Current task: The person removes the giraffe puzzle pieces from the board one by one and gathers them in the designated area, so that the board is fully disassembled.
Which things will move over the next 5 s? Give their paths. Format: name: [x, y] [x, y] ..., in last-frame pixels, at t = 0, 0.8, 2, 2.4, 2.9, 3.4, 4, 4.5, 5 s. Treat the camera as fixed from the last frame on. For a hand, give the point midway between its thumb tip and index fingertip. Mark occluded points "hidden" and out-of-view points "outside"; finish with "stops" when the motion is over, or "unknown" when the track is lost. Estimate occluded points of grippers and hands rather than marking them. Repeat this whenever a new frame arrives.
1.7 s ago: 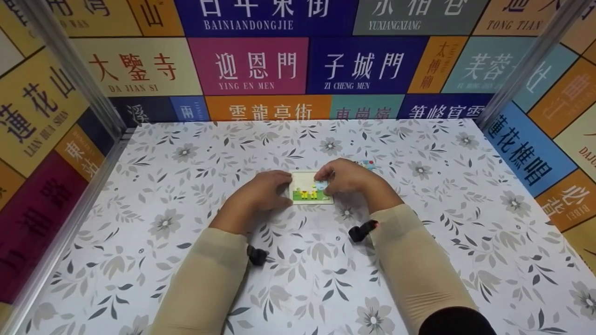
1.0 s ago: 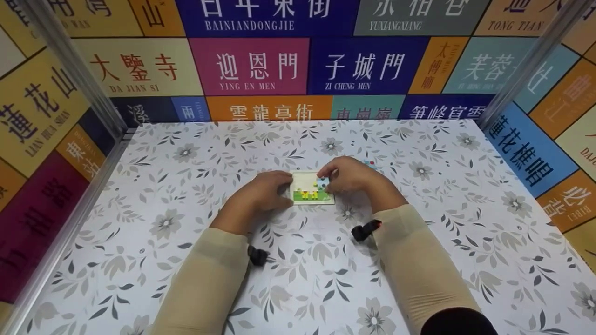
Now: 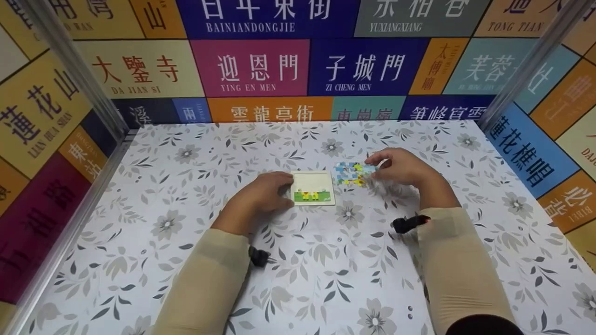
right hand: [374, 165] [380, 172] [378, 172] [356, 168] [319, 169] [303, 176] [309, 187] [309, 193] [310, 192]

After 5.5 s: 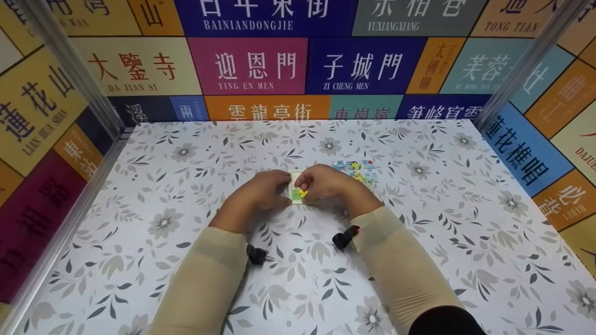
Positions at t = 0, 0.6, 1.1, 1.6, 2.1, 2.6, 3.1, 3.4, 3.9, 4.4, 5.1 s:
green corner puzzle piece with yellow patch: [299, 194] [299, 193] [300, 192] [327, 182] [343, 187] [344, 192] [344, 192] [343, 192] [343, 193] [342, 193] hidden
right hand: [307, 191] [308, 190] [310, 188] [336, 177] [352, 184] [353, 189] [352, 189] [352, 187] [335, 184] [315, 180] [319, 192]

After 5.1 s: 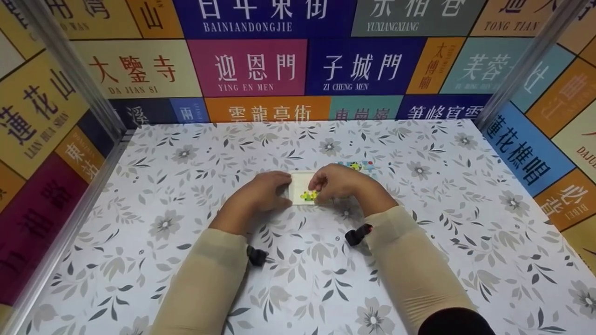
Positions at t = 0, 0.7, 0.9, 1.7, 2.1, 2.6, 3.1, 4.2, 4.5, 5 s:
yellow and green giraffe legs puzzle piece: [308, 195] [309, 195] [309, 195] [309, 195] [308, 196] [308, 195] [310, 191] [358, 187] [360, 190] [361, 191]
right hand: [319, 193] [321, 194] [321, 194] [322, 191] [322, 192] [319, 193] [320, 188] [369, 185] stops

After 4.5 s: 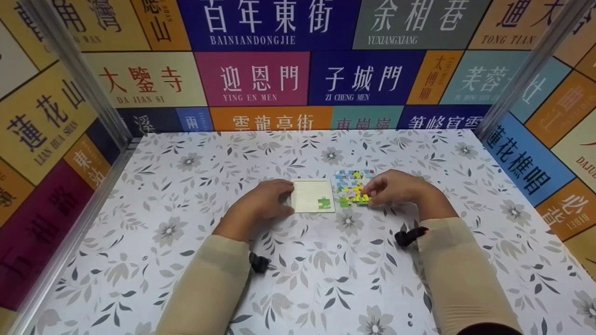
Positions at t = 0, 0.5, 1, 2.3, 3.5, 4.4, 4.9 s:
green corner puzzle piece: [324, 203] [324, 203] [324, 203] [323, 203] [324, 202] [339, 186] [372, 190]
right hand: [371, 197] [371, 197] [362, 192] [331, 198] [331, 200] [344, 183] [378, 184]

